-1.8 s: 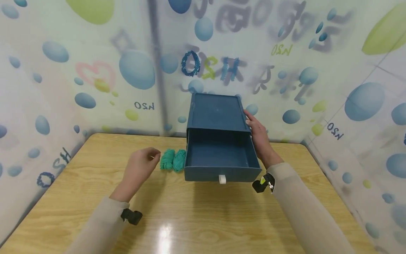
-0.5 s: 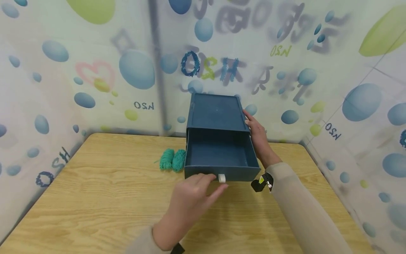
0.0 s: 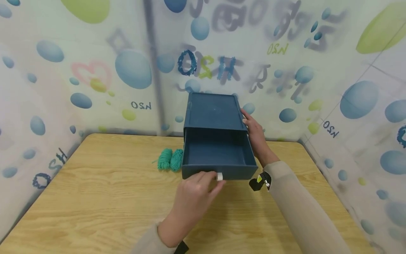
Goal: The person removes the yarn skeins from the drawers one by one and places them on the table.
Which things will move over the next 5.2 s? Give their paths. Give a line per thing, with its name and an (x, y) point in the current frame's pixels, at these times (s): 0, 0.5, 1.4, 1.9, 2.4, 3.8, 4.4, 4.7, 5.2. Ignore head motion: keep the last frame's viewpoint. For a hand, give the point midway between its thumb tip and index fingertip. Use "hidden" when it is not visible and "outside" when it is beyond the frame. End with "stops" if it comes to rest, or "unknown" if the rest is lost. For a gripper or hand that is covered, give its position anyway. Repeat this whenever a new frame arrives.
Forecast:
blue plastic drawer with white tab: (218, 156) (217, 151) (216, 140) (215, 137) stops
blue plastic drawer with white tab: hidden hidden (219, 154) (219, 154) (219, 154) (214, 152) (213, 154) (212, 156) (212, 160)
left hand: (218, 181) (215, 169) (212, 147) (212, 143) (212, 143) (212, 159) (209, 161) (209, 165) (207, 171)
right hand: (238, 114) (238, 113) (239, 114) (239, 114) (240, 114) (242, 122) stops

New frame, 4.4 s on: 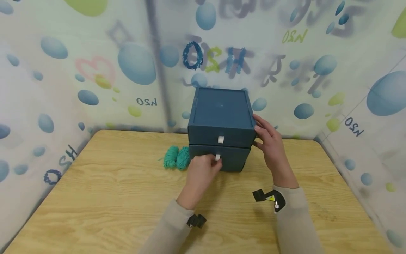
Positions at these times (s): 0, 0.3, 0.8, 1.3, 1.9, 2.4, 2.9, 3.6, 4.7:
blue plastic drawer with white tab: (219, 155) (219, 156) (219, 160) (219, 163) (218, 167) (218, 171) stops
plump orange yarn skein: hidden (231, 156) (231, 156) (231, 156) (231, 156) (231, 156) (231, 156) (231, 156) (236, 176)
left hand: (216, 162) (215, 166) (213, 173) (212, 180) (211, 191) (209, 199) (209, 203) (214, 181) (234, 174)

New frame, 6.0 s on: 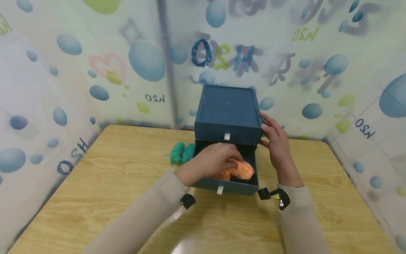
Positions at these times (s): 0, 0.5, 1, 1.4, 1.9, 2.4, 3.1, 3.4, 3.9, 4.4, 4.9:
plump orange yarn skein: (240, 169) (232, 161) (207, 152) (186, 147) (171, 143) (164, 144) (166, 150) stops
left hand: (237, 166) (227, 157) (202, 149) (182, 145) (165, 138) (159, 140) (160, 146) (160, 147) (170, 141) (204, 157) (220, 164)

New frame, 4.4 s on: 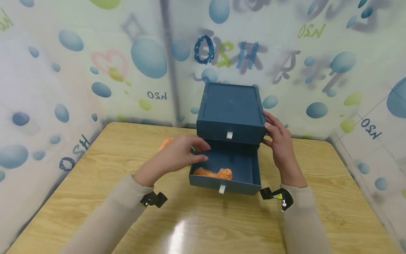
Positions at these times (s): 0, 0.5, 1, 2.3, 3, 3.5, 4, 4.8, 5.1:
narrow-waisted orange yarn skein: (213, 174) (213, 174) (216, 174) (219, 160) (191, 147) (167, 144) (158, 141) (154, 147) (154, 147)
left hand: (205, 156) (222, 163) (223, 171) (217, 151) (181, 133) (161, 131) (153, 130) (151, 136) (153, 140)

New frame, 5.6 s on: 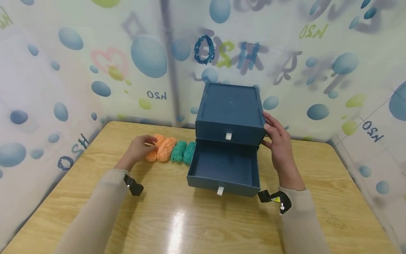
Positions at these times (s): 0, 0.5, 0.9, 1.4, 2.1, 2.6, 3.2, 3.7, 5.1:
blue plastic drawer with white tab: (224, 170) (224, 170) (224, 170) (224, 170) (224, 170) (225, 170) (227, 164) (226, 160) (227, 150)
left hand: (154, 144) (154, 138) (164, 144) (184, 177) (210, 195) (216, 199) (217, 188) (217, 179) (221, 159)

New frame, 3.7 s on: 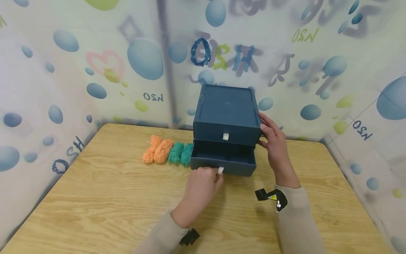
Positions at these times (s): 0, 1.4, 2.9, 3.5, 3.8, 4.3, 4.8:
blue plastic drawer with white tab: (223, 160) (224, 151) stops
left hand: (215, 178) (218, 159) (215, 171) (213, 179) stops

